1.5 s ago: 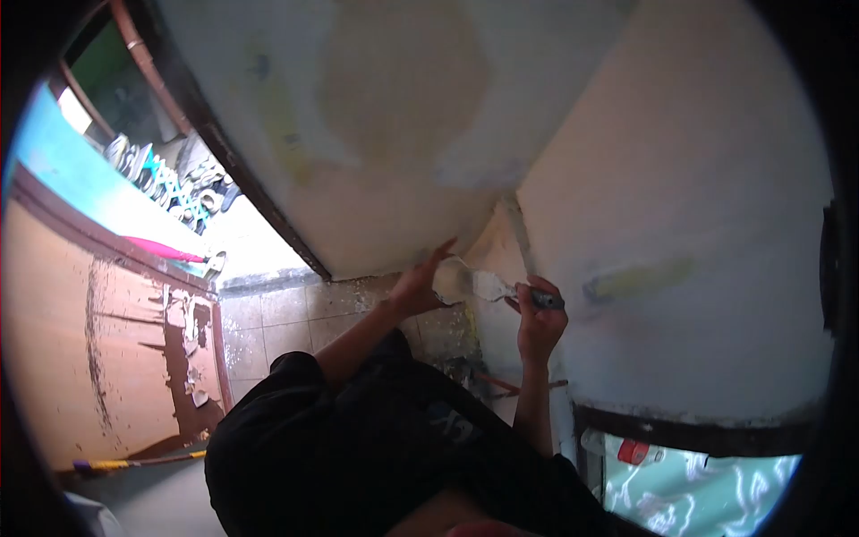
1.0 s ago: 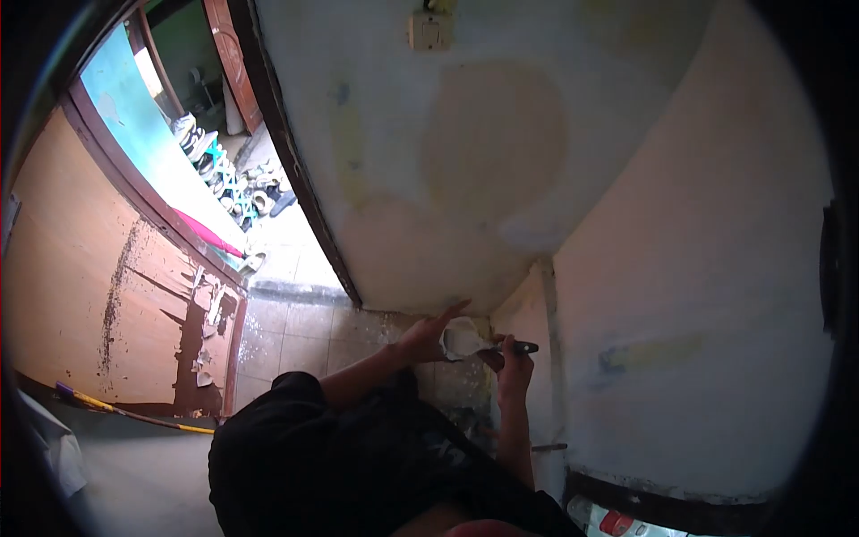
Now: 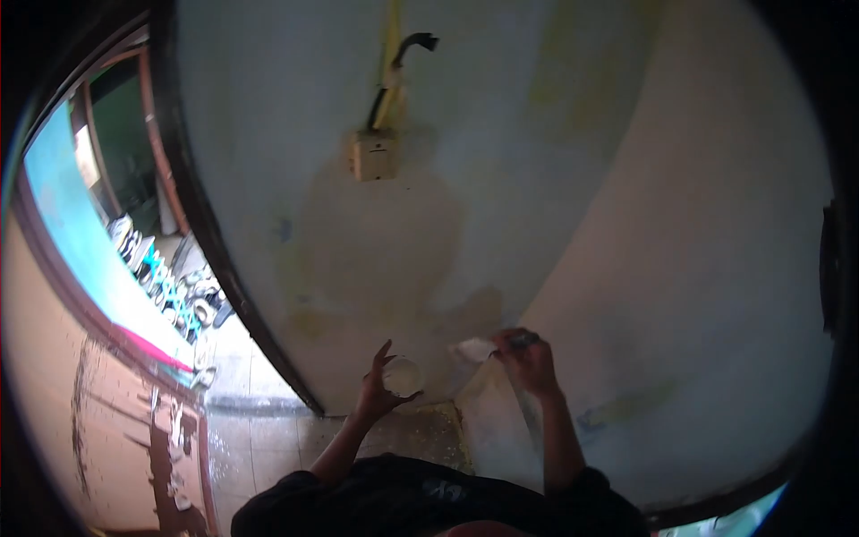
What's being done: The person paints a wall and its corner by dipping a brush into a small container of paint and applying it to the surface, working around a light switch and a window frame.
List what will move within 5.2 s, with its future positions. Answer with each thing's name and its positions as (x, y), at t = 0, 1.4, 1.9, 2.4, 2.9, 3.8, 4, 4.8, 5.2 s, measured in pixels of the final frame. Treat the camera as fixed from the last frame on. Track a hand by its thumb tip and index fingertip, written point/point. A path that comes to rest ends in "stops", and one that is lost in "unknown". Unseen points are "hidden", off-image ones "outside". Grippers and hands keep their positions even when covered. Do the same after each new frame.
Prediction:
paint brush with dark handle: (494, 346) (575, 180) (586, 189) (596, 197) (600, 158) (599, 62) (599, 68) (596, 93) (593, 58)
small plastic paint cup: (401, 379) (408, 389) (407, 390) (417, 386) (421, 391) (426, 392) (419, 392) (412, 389) (402, 396)
left hand: (421, 391)/(390, 340) (424, 404)/(404, 353) (424, 405)/(401, 356) (432, 402)/(414, 352) (435, 406)/(416, 357) (439, 408)/(423, 358) (434, 408)/(416, 358) (427, 402)/(407, 354) (421, 410)/(391, 364)
right hand: (503, 340)/(502, 334) (599, 188)/(595, 184) (661, 19)/(659, 16) (611, 204)/(609, 198) (678, 35)/(677, 33) (611, 62)/(604, 57) outside (610, 94)/(604, 90) unknown

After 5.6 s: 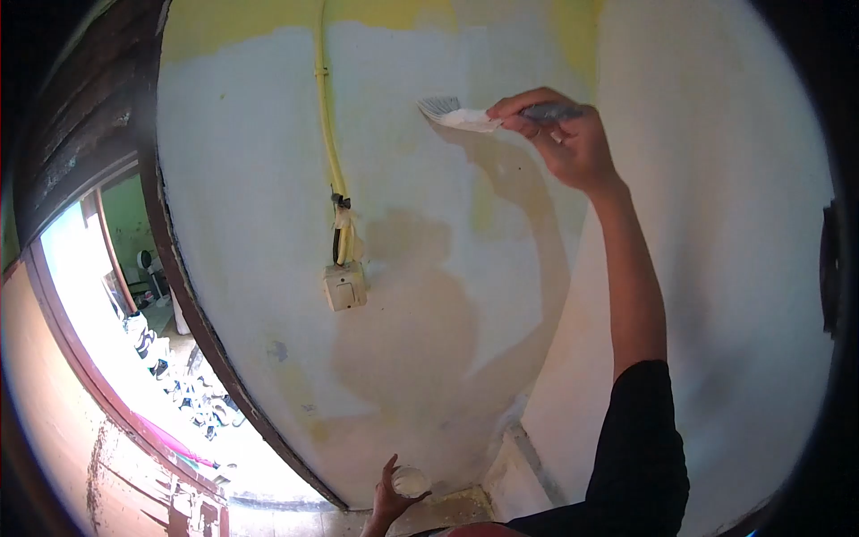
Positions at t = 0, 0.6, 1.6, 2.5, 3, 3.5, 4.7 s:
paint brush with dark handle: (497, 118) outside hidden hidden (476, 27) outside (474, 323)
small plastic paint cup: (409, 482) (416, 475) (409, 482) (411, 460) (409, 450) (411, 456) (405, 503)
left hand: (431, 490)/(394, 453) (439, 479)/(398, 445) (432, 485)/(386, 457) (433, 470)/(399, 433) (429, 464)/(397, 423) (430, 468)/(398, 429) (425, 507)/(377, 481)
right hand: (511, 106)/(504, 103) outside outside outside (485, 38)/(482, 31) outside (502, 334)/(493, 322)

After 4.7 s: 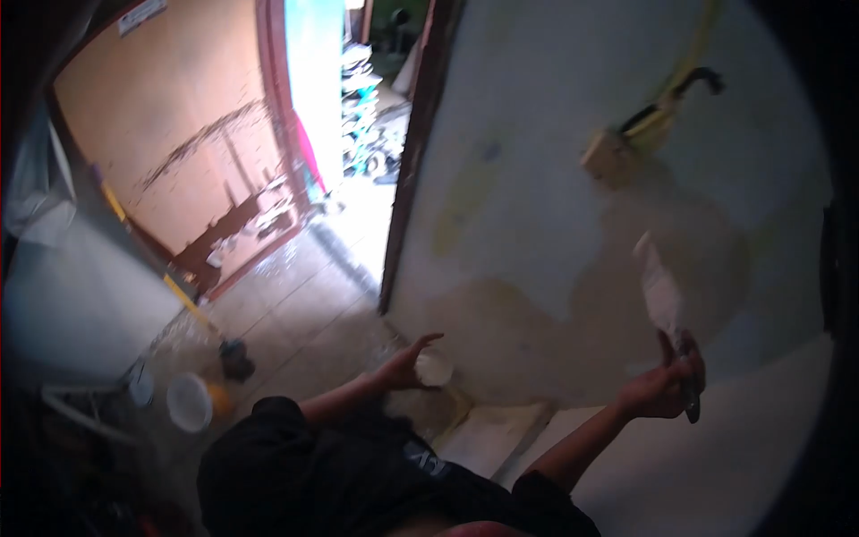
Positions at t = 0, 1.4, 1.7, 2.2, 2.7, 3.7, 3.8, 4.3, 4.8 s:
paint brush with dark handle: (670, 322) (296, 389) (305, 394) (332, 401) (331, 408) (321, 407) (323, 406) (331, 389) (329, 373)
small plastic paint cup: (432, 367) (298, 387) (300, 390) (314, 387) (317, 388) (311, 380) (312, 381) (310, 378) (297, 361)
left hand: (438, 386)/(438, 329) (304, 406)/(303, 353) (308, 409)/(306, 355) (318, 403)/(322, 350) (321, 403)/(328, 354) (317, 396)/(321, 345) (316, 397)/(320, 344) (317, 400)/(318, 338) (310, 383)/(299, 318)
right hand: (676, 360)/(679, 341) (283, 382)/(295, 385) (295, 387)/(309, 388) (328, 392)/(340, 397) (330, 402)/(337, 407) (323, 404)/(330, 407) (321, 401)/(329, 402) (339, 385)/(339, 379) (344, 373)/(346, 365)

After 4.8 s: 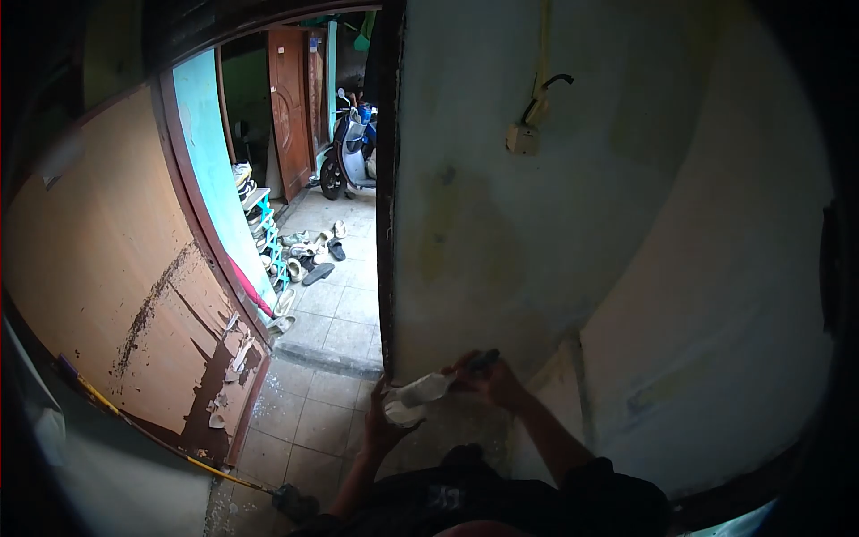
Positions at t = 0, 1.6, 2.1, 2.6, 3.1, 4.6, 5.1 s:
paint brush with dark handle: (448, 380) hidden outside outside outside hidden outside
small plastic paint cup: (404, 408) (374, 308) (356, 335) (347, 353) (384, 340) (395, 356) (391, 332)
left hand: (425, 418)/(384, 373) (394, 318)/(363, 284) (373, 347)/(348, 306) (366, 364)/(334, 325) (402, 350)/(368, 314) (408, 359)/(391, 334) (400, 330)/(394, 323)
right hand: (460, 369)/(456, 363) outside outside outside outside outside outside

